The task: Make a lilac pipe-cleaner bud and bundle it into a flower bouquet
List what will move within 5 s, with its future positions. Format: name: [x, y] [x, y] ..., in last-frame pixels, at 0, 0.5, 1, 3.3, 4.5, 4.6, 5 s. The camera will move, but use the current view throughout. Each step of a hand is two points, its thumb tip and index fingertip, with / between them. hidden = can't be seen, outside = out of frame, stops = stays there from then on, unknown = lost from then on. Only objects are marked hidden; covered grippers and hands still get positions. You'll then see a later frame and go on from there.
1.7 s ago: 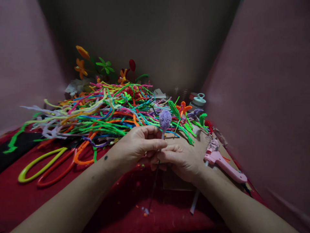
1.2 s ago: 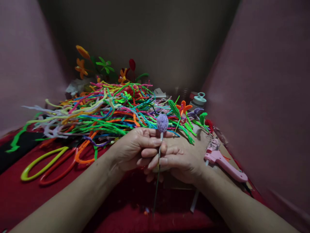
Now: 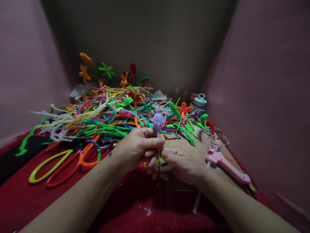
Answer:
lilac pipe-cleaner bud on a stem: [158, 126] [161, 125] [159, 127] [194, 114] [190, 114] [188, 114] [186, 111]
green pipe-cleaner leaf: [175, 111] [175, 111] [175, 111] [178, 134] [171, 118] stops
left hand: [166, 141]/[163, 147] [163, 137]/[167, 136] [164, 141]/[164, 146] [179, 149]/[185, 129] [173, 137]/[165, 141] [172, 137]/[166, 141] [173, 141]/[169, 143]
right hand: [161, 153]/[149, 169] [159, 160]/[152, 172] [163, 156]/[149, 170] [196, 166]/[185, 179] [172, 136]/[177, 153] [172, 136]/[175, 153] [172, 133]/[172, 151]

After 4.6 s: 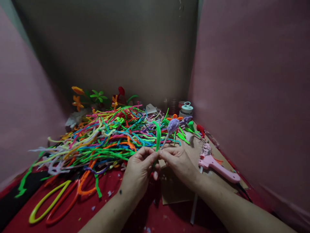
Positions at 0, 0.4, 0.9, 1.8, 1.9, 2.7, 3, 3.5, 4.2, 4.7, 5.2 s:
left hand: [160, 153]/[156, 156] [161, 156]/[158, 158] [158, 154]/[155, 158] [158, 156]/[156, 160] [157, 155]/[156, 161] [156, 161]/[158, 163] [156, 157]/[155, 161] [156, 157]/[155, 160] [157, 158]/[156, 160] [156, 160]/[157, 164] [155, 156]/[155, 159]
right hand: [160, 151]/[165, 167] [159, 149]/[162, 166] [159, 151]/[161, 169] [160, 155]/[162, 170] [159, 155]/[161, 171] [159, 156]/[161, 169] [157, 156]/[154, 164] [157, 155]/[151, 158] [159, 154]/[157, 165] [158, 154]/[154, 163] [157, 157]/[152, 156]

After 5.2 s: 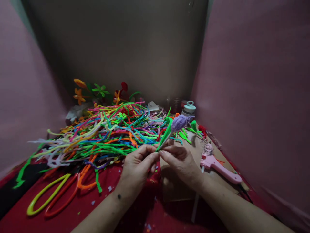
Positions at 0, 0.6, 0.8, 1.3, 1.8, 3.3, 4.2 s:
green pipe-cleaner leaf: [167, 133] [165, 141] [174, 146] [177, 141] [177, 136] [174, 138] [170, 133]
left hand: [159, 153]/[159, 156] [161, 158]/[157, 160] [162, 163]/[161, 162] [163, 169]/[162, 171] [160, 157]/[163, 152] [161, 157]/[163, 162] [161, 157]/[163, 163]
right hand: [160, 154]/[155, 153] [164, 157]/[158, 150] [163, 161]/[159, 157] [166, 164]/[159, 160] [161, 152]/[158, 150] [161, 155]/[163, 152] [163, 154]/[162, 151]

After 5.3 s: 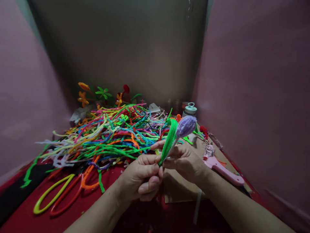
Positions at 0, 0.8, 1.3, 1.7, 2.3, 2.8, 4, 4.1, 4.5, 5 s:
lilac pipe-cleaner bud on a stem: [184, 129] [178, 125] [177, 125] [177, 122] [180, 127] [177, 120] [185, 127] [188, 129] [181, 126] [172, 118]
green pipe-cleaner leaf: [170, 138] [176, 137] [179, 135] [176, 137] [175, 139] [170, 134] [170, 137] [173, 139] [171, 138] [173, 131]
left hand: [161, 167]/[163, 174] [163, 165]/[164, 171] [161, 157]/[164, 157] [161, 158]/[161, 163] [159, 159]/[163, 160] [162, 161]/[161, 169] [161, 166]/[163, 173] [161, 166]/[164, 174] [162, 158]/[164, 161] [162, 160]/[163, 166]
right hand: [164, 163]/[159, 157] [164, 160]/[160, 157] [162, 152]/[160, 148] [164, 158]/[158, 151] [162, 153]/[158, 146] [163, 161]/[161, 153] [166, 168]/[160, 159] [163, 167]/[160, 159] [162, 153]/[160, 149] [162, 157]/[159, 154]

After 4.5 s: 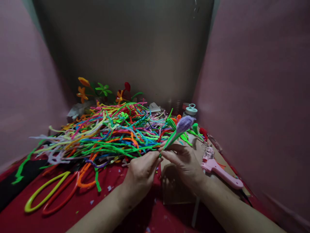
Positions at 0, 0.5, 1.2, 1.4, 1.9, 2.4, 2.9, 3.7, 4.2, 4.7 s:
lilac pipe-cleaner bud on a stem: [183, 127] [175, 118] [176, 121] [180, 118] [182, 124] [182, 122] [185, 127] [176, 121] [178, 121] [179, 123]
green pipe-cleaner leaf: [172, 138] [175, 131] [172, 134] [172, 129] [173, 132] [170, 133] [172, 137] [175, 136] [175, 134] [170, 134]
left hand: [162, 159]/[164, 162] [162, 160]/[164, 167] [159, 156]/[161, 162] [162, 153]/[161, 160] [161, 159]/[162, 162] [163, 157]/[162, 165] [160, 158]/[161, 165] [160, 161]/[162, 168] [160, 159]/[162, 162] [161, 158]/[162, 165]
right hand: [163, 153]/[161, 150] [163, 158]/[160, 154] [162, 153]/[162, 155] [162, 154]/[161, 154] [163, 152]/[161, 151] [162, 157]/[160, 153] [162, 155]/[161, 153] [162, 160]/[160, 154] [161, 153]/[163, 156] [163, 156]/[161, 152]

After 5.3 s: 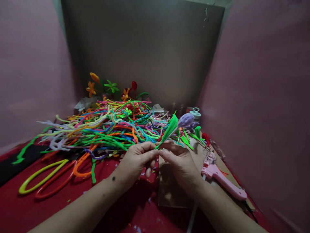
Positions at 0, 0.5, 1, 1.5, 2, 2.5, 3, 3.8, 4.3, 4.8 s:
lilac pipe-cleaner bud on a stem: [184, 122] [181, 119] [184, 123] [186, 117] [182, 122] [183, 118] [179, 117] [182, 118] [187, 122] [180, 117]
green pipe-cleaner leaf: [170, 129] [175, 132] [177, 134] [177, 128] [169, 130] [175, 130] [175, 131] [171, 129] [173, 131] [174, 132]
left hand: [161, 151]/[157, 160] [160, 153]/[161, 161] [157, 157]/[159, 161] [161, 152]/[161, 161] [159, 149]/[156, 158] [162, 151]/[164, 161] [159, 152]/[158, 160] [161, 151]/[158, 162] [160, 156]/[163, 160] [161, 152]/[162, 158]
right hand: [161, 151]/[159, 150] [161, 154]/[160, 153] [161, 150]/[160, 153] [163, 150]/[163, 152] [160, 151]/[158, 155] [163, 152]/[161, 149] [162, 150]/[161, 153] [162, 149]/[159, 149] [162, 150]/[160, 150] [162, 150]/[163, 156]

